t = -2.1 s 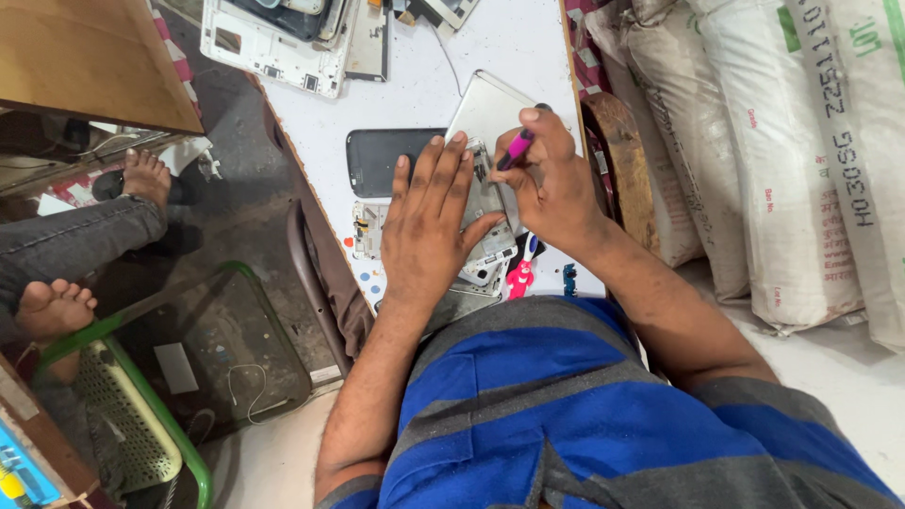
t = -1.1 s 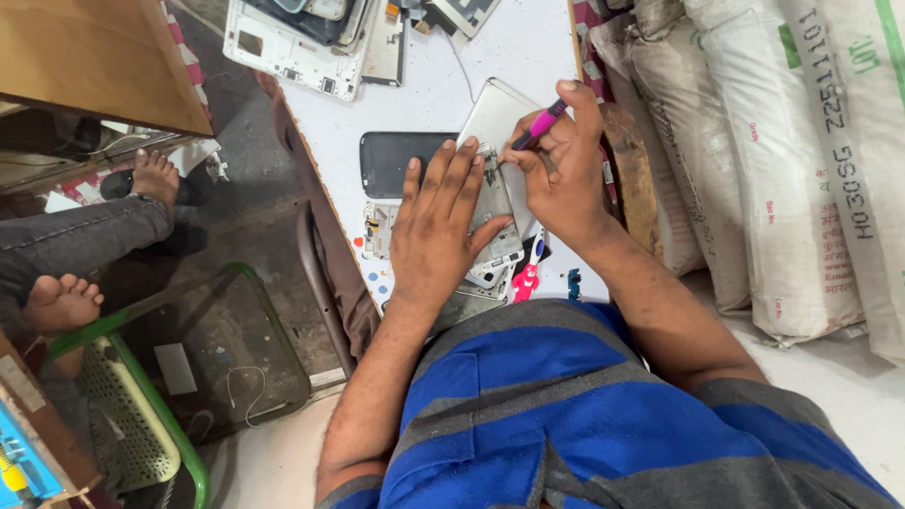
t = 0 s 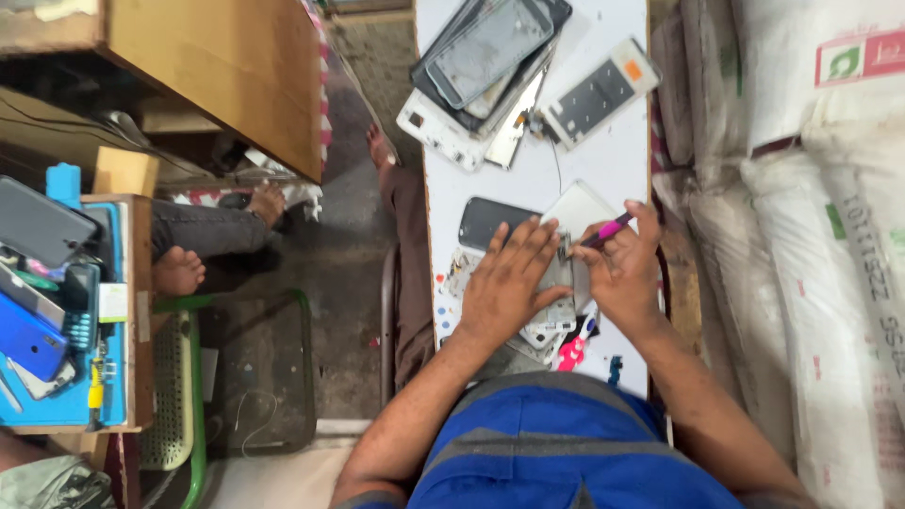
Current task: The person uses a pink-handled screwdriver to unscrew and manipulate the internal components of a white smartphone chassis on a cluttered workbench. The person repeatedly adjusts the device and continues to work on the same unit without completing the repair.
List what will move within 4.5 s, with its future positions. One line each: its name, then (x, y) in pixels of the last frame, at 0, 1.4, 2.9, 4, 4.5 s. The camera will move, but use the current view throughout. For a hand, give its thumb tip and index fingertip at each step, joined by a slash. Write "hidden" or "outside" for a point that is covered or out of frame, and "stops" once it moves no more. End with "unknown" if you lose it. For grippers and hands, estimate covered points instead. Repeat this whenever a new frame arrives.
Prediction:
pink-handled screwdriver: (607, 230) (617, 253) (584, 267) stops
right hand: (580, 241)/(629, 195) (580, 253)/(636, 243) (592, 295)/(590, 275) stops

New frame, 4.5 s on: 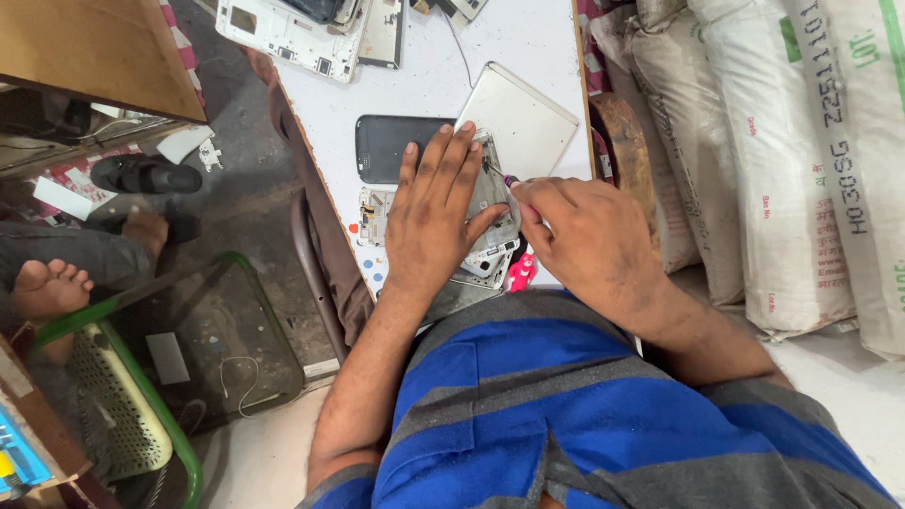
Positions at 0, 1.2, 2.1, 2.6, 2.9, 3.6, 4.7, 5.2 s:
pink-handled screwdriver: (512, 182) (540, 197) (533, 223) (511, 199) (514, 199) (513, 193) (521, 198) (544, 187)
left hand: (502, 214)/(476, 147) (494, 213)/(460, 155) (490, 205)/(456, 146) (499, 204)/(471, 145) (506, 206)/(473, 143) (505, 202)/(473, 137) (503, 193)/(470, 139) (495, 200)/(460, 150)
right hand: (522, 210)/(521, 194) (527, 199)/(531, 187) (516, 221)/(507, 197) (524, 225)/(511, 193) (525, 219)/(516, 190) (519, 212)/(515, 179) (528, 215)/(522, 185) (540, 199)/(536, 174)

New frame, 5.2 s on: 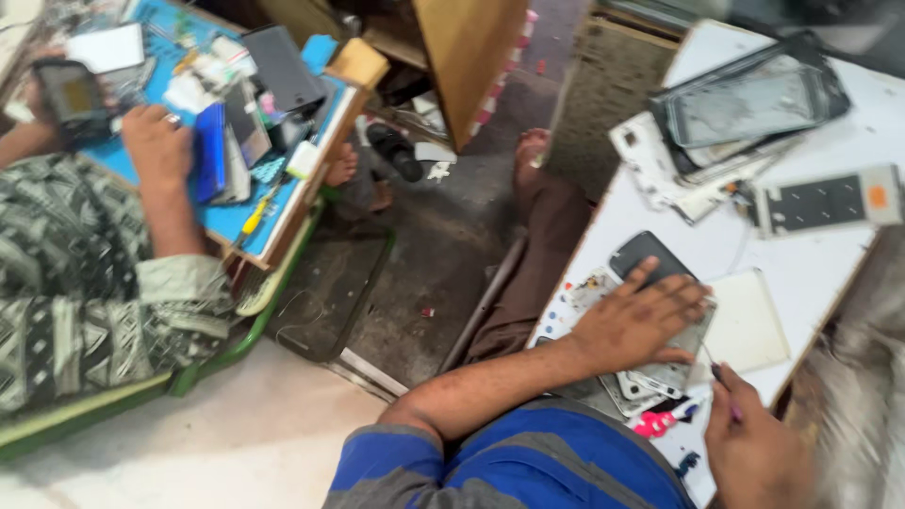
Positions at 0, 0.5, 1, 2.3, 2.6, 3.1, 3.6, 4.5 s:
pink-handled screwdriver: (725, 385) (722, 380) (727, 390) (713, 364) hidden hidden hidden (770, 455)
white smartphone chassis: (680, 346) (672, 360) (669, 351) (673, 351) (672, 345) (665, 345) (667, 344) (669, 362)
left hand: (687, 358)/(699, 305) (679, 378)/(695, 322) (676, 368)/(689, 311) (690, 366)/(703, 313) (684, 362)/(703, 311) (677, 357)/(696, 306) (677, 356)/(697, 307) (684, 381)/(705, 321)
right hand: (715, 389)/(727, 370) (712, 353)/(715, 342) (719, 383)/(724, 365) (712, 380)/(719, 359) (702, 380)/(708, 356) (691, 372)/(700, 346) (733, 387)/(747, 346) (743, 403)/(730, 392)

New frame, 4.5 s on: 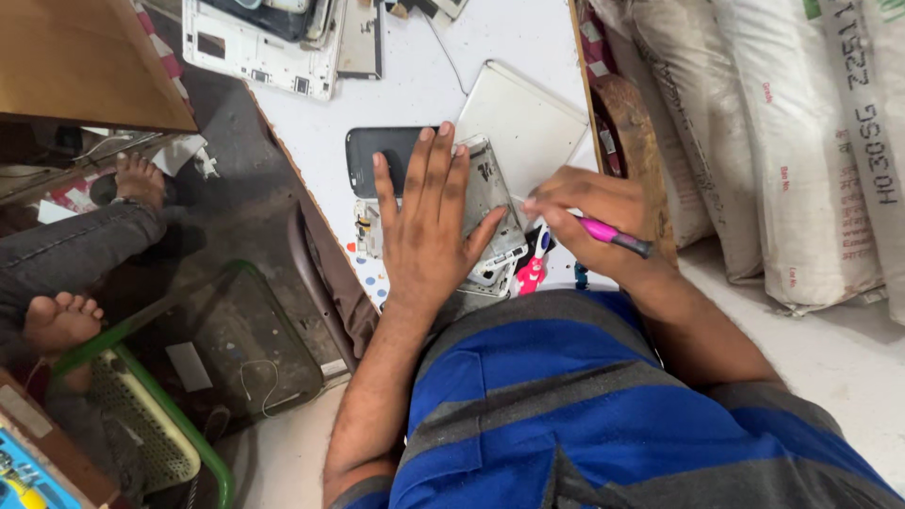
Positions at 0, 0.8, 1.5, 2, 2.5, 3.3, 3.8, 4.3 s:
pink-handled screwdriver: (598, 229) (548, 188) (539, 192) (536, 211) (544, 217) (552, 201) (566, 177) (564, 180)
white smartphone chassis: (484, 202) (480, 184) (469, 198) stops
left hand: (502, 213)/(459, 149) (489, 198)/(451, 138) (463, 187)/(414, 133) (328, 210)/(331, 214) (338, 208)/(315, 184) (295, 115)/(285, 128) (269, 207)/(278, 205) (412, 204)/(403, 193)
right hand: (539, 210)/(531, 199) (512, 190)/(508, 174) (499, 183)/(493, 169) (501, 193)/(489, 178) (505, 201)/(494, 189) (520, 184)/(512, 166) (537, 158)/(534, 139) (533, 160)/(537, 139)

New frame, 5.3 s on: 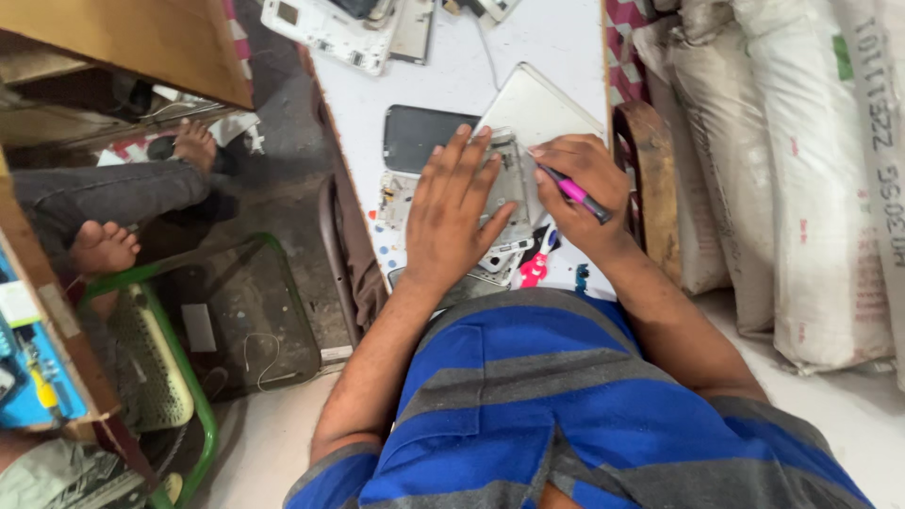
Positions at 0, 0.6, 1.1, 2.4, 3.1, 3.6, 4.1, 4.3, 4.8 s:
pink-handled screwdriver: (571, 189) (551, 215) (556, 205) (570, 221) (586, 194) (597, 189) (581, 186) (584, 190) (559, 216)
white smartphone chassis: (501, 197) (487, 209) (479, 212) (272, 203) (506, 211) (524, 201) (505, 196) (514, 187) (499, 215)
left hand: (511, 207)/(493, 158) (500, 217)/(442, 158) (480, 212)/(438, 156) (261, 200)/(249, 205) (477, 210)/(457, 176) (473, 222)/(449, 239) (354, 219)/(312, 201) (358, 243)/(338, 236) (356, 297)/(344, 271)
right hand: (538, 171)/(541, 157) (522, 188)/(516, 181) (529, 188)/(527, 162) (544, 190)/(540, 167) (550, 181)/(563, 160) (559, 177)/(573, 154) (547, 173)/(554, 140) (555, 174)/(559, 146) (540, 189)/(539, 169)

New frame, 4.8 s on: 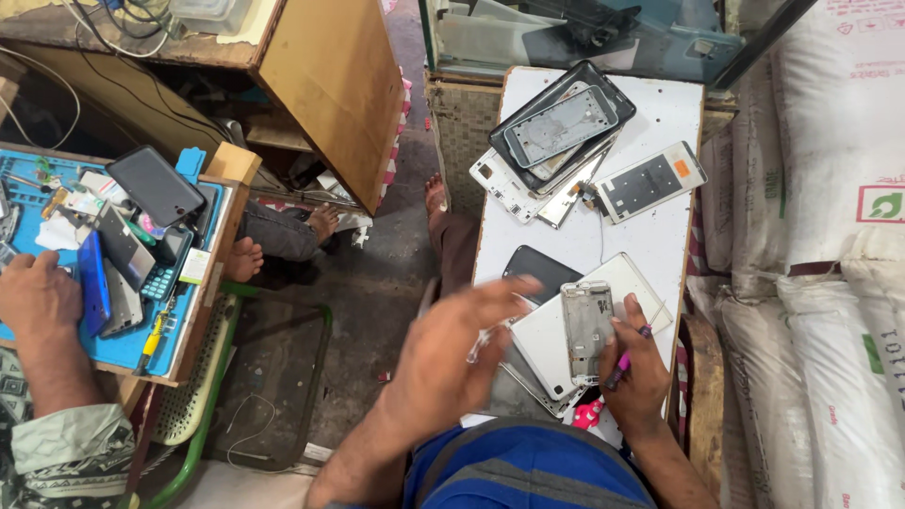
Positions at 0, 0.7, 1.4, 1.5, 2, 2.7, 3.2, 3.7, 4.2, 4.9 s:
pink-handled screwdriver: (624, 362) (656, 367) stops
left hand: (505, 335)/(517, 312) outside outside outside outside outside outside outside/(563, 505) outside/(583, 497) outside
right hand: (614, 336)/(619, 320) (647, 337)/(649, 326) stops

